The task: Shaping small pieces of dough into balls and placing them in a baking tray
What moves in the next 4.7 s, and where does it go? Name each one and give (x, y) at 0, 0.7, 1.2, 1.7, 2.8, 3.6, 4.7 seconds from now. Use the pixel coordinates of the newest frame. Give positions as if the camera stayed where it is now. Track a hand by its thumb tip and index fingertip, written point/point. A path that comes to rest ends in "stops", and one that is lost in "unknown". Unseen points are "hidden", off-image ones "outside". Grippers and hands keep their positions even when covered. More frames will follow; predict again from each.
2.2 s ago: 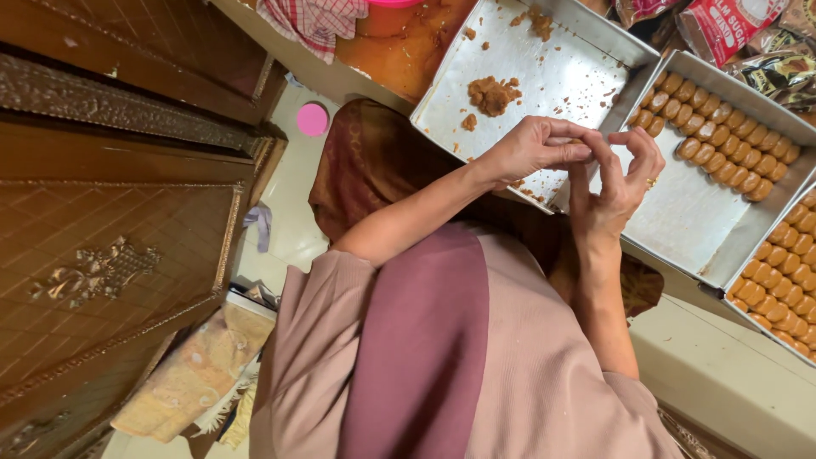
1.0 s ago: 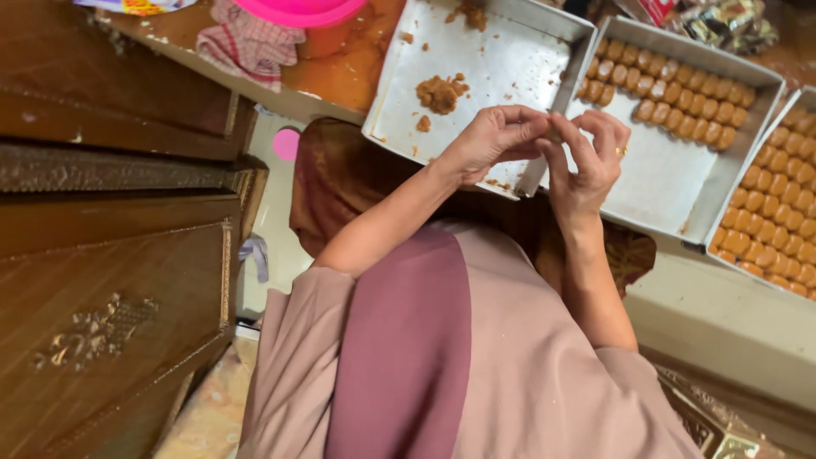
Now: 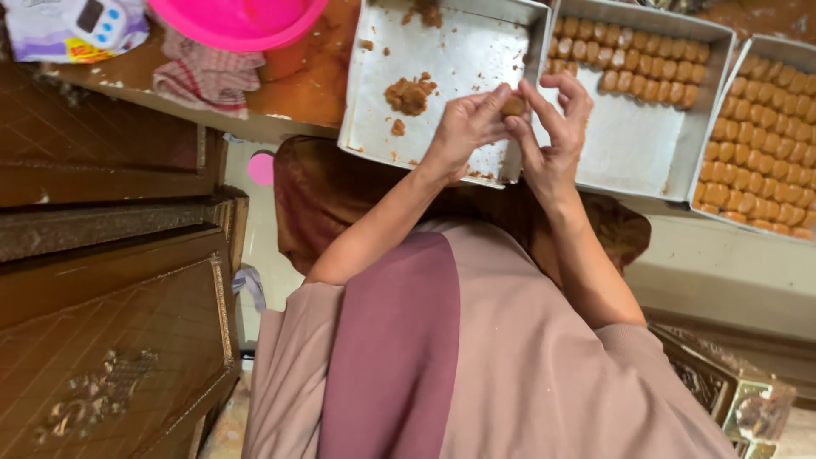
left hand: (508, 93)/(525, 97) (505, 106)/(518, 94) (512, 107)/(514, 72) (535, 107)/(538, 88) (521, 108)/(529, 107) (507, 99)/(515, 106) (521, 114)/(526, 92)
right hand: (512, 116)/(522, 83) (500, 117)/(501, 100) (507, 100)/(517, 78) (520, 105)/(532, 84) (513, 123)/(530, 101) (503, 114)/(514, 87) (511, 120)/(529, 85)

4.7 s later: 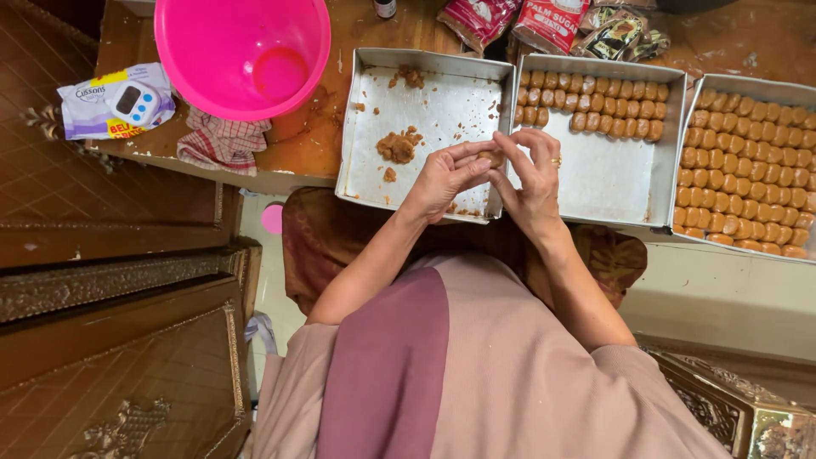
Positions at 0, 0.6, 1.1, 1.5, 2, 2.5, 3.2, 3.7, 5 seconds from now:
small oval brown dough piece: (491, 157) (478, 140) (480, 138) (486, 140) (487, 149) (479, 150) hidden hidden (489, 151)
left hand: (494, 160)/(497, 141) (473, 139)/(476, 125) (475, 138)/(482, 122) (476, 134)/(490, 121) (482, 142)/(494, 128) (486, 155)/(491, 142) (478, 142)/(483, 125) (492, 143)/(498, 134) (482, 159)/(486, 131)
right hand: (485, 166)/(495, 135) (469, 170)/(482, 134) (474, 178)/(483, 135) (482, 179)/(496, 136) (484, 164)/(496, 129) (475, 154)/(477, 138) (475, 153)/(483, 135) (479, 154)/(488, 140) (484, 155)/(489, 141)

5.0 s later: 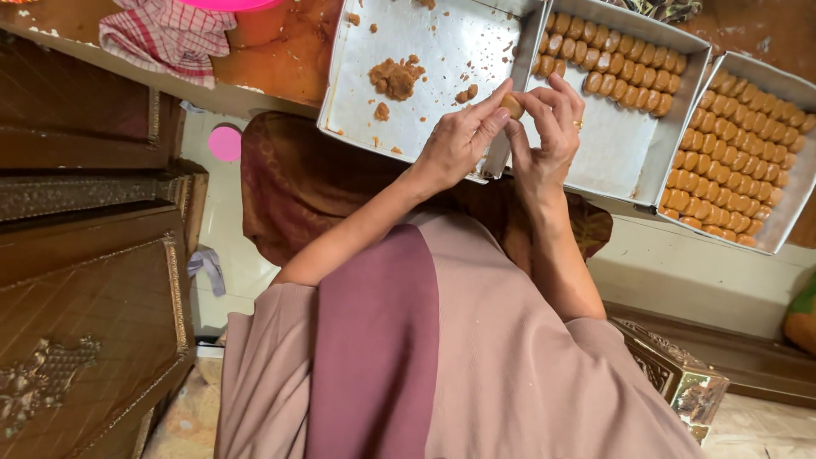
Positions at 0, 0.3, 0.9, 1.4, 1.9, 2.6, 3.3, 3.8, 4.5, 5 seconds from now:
left hand: (502, 114)/(508, 80) (519, 131)/(518, 78) (507, 106)/(517, 100) (500, 114)/(504, 97) (500, 123)/(491, 79) (515, 131)/(516, 99) (500, 99)/(505, 87) (511, 103)/(525, 90) (510, 107)/(525, 98) (502, 106)/(506, 96)
right hand: (508, 111)/(517, 95) (519, 116)/(525, 99) (497, 126)/(525, 91) (486, 123)/(499, 94) (489, 125)/(495, 105) (496, 131)/(504, 113) (504, 129)/(524, 92) (512, 117)/(533, 88) (521, 121)/(535, 101) (492, 116)/(505, 97)

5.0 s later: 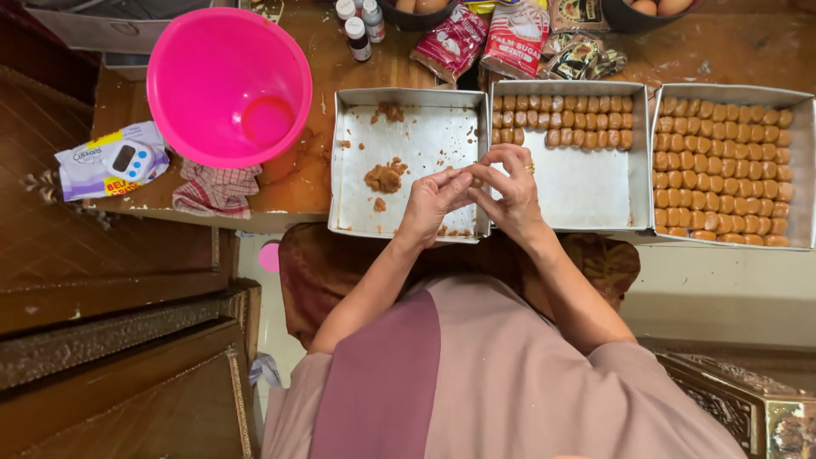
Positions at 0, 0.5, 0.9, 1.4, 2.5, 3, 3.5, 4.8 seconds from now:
small oval brown dough piece: (474, 181) (463, 167) (474, 168) (492, 174) (460, 175) (465, 183) (487, 183) (529, 135)
left hand: (471, 176)/(475, 166) (450, 164)/(468, 158) (471, 180)/(473, 159) (485, 179)/(486, 162) (466, 177)/(467, 165) (471, 178)/(467, 177) (474, 179)/(473, 180) (501, 214)/(494, 176)
right hand: (463, 186)/(467, 169) (463, 174)/(472, 157) (474, 176)/(479, 157) (484, 185)/(493, 164) (462, 190)/(478, 153) (466, 180)/(465, 164) (480, 185)/(483, 166) (530, 139)/(535, 129)

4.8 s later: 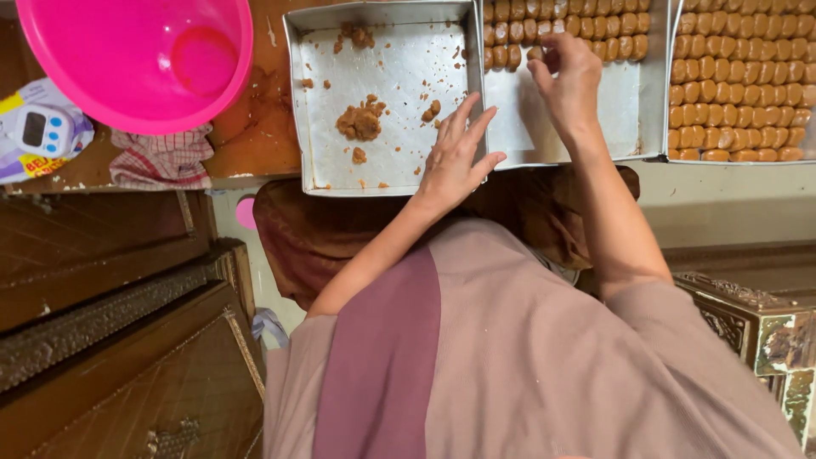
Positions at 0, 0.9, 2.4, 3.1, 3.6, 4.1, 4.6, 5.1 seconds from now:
small lump of brown dough: hidden hidden hidden hidden (359, 120) (389, 120) (426, 120) hidden
left hand: (502, 154)/(493, 110) (493, 159)/(492, 125) (494, 157)/(493, 115) (347, 132)/(351, 97) (358, 149)/(346, 104) (409, 133)/(399, 122) (402, 129)/(393, 121) (396, 130)/(390, 125)
right hand: (532, 58)/(539, 45) (526, 61)/(531, 54) (542, 66)/(549, 50) (374, 119)/(364, 111) (367, 128)/(364, 121) (411, 139)/(400, 129) (423, 116)/(411, 103) (449, 77)/(447, 113)

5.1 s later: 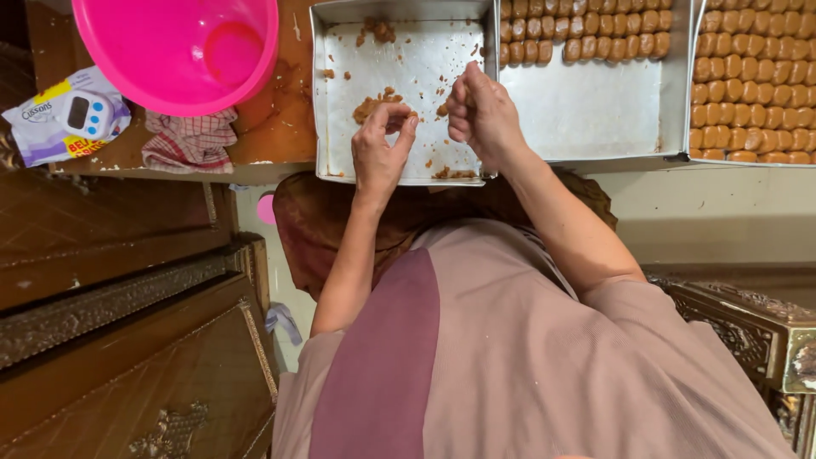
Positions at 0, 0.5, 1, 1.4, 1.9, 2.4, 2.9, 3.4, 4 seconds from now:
left hand: (413, 118)/(408, 113) (412, 125)/(413, 113) (407, 119)/(409, 107) (409, 115)/(411, 104) (405, 117)/(407, 103) (411, 119)/(412, 104) (391, 84)/(384, 61) (337, 77)/(402, 57) (358, 72)/(439, 55)
right hand: (467, 63)/(464, 100) (464, 72)/(452, 122) (438, 85)/(429, 104) (427, 97)/(419, 105) (450, 72)/(432, 100) (441, 95)/(427, 95) (423, 103)/(417, 74) (395, 207)/(373, 91) (404, 176)/(388, 57)

